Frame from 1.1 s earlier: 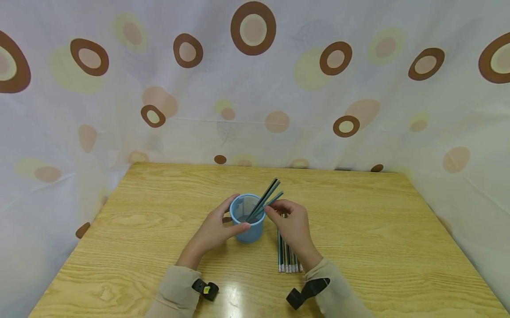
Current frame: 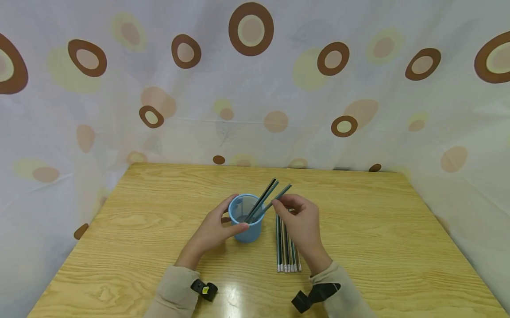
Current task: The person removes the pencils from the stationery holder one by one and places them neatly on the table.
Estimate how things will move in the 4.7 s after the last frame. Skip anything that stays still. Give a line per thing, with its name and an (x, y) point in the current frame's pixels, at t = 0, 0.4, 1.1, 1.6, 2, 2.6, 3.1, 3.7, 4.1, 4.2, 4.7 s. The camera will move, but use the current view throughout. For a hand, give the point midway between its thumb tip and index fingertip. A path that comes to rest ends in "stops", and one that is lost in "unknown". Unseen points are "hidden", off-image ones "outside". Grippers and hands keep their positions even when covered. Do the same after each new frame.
teal pencil: (272, 203) (277, 200) (287, 194) (292, 198) (297, 203) (301, 210) (303, 217) (303, 224) (301, 228) (301, 229) (301, 233)
right hand: (279, 200) (283, 197) (295, 190) (300, 191) (303, 194) (305, 197) (307, 201) (305, 207) (305, 210) stops

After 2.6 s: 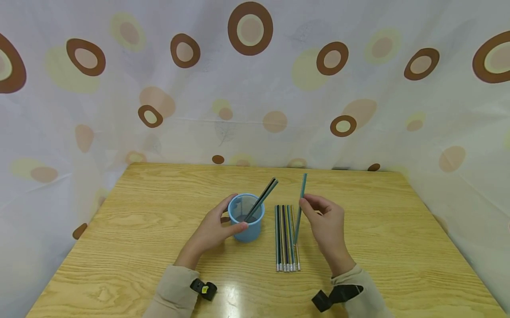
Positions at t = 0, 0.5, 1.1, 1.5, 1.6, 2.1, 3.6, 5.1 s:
teal pencil: (300, 209) (302, 216) (302, 224) (300, 228) (300, 229) (300, 232) (298, 237) (299, 238)
right hand: (304, 197) (306, 201) (304, 207) (304, 210) (304, 211) (302, 213) (301, 219) (303, 215)

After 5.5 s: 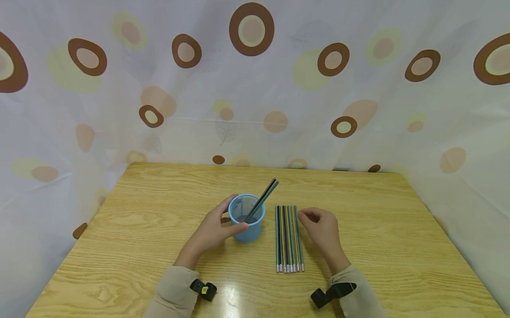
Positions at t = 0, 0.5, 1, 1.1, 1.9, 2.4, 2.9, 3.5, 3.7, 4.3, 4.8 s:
right hand: (303, 211) (300, 206) (294, 203) (292, 203) (281, 203) (276, 203) (272, 201) stops

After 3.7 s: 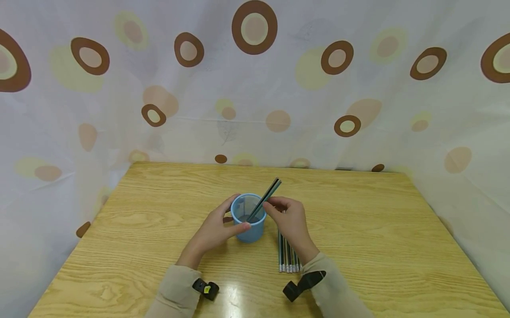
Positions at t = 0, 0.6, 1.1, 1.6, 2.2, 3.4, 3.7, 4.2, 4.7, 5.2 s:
teal pencil: (265, 202) (265, 202) (267, 202) (271, 200) (276, 198) (292, 192) (296, 190) (302, 193) (307, 198) (311, 205)
right hand: (270, 200) (269, 200) (271, 200) (274, 198) (280, 196) (295, 192) (299, 191) (305, 190) (310, 195) (314, 198)

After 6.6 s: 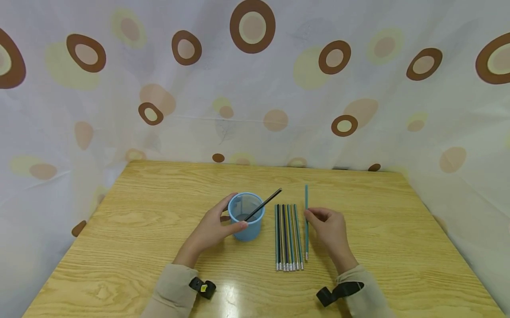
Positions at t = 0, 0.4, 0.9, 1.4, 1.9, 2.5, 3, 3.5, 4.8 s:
teal pencil: (307, 223) (305, 226) (304, 228) (303, 230) (301, 232) (301, 234) (301, 235) (301, 236) (303, 242)
right hand: (309, 209) (308, 212) (307, 214) (305, 217) (304, 219) (304, 221) (304, 222) (304, 222) (305, 217)

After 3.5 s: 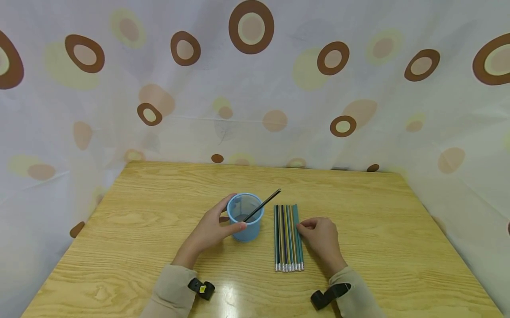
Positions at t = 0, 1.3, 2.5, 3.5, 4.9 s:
right hand: (302, 223) (304, 218) (294, 209) (281, 205) (268, 205)

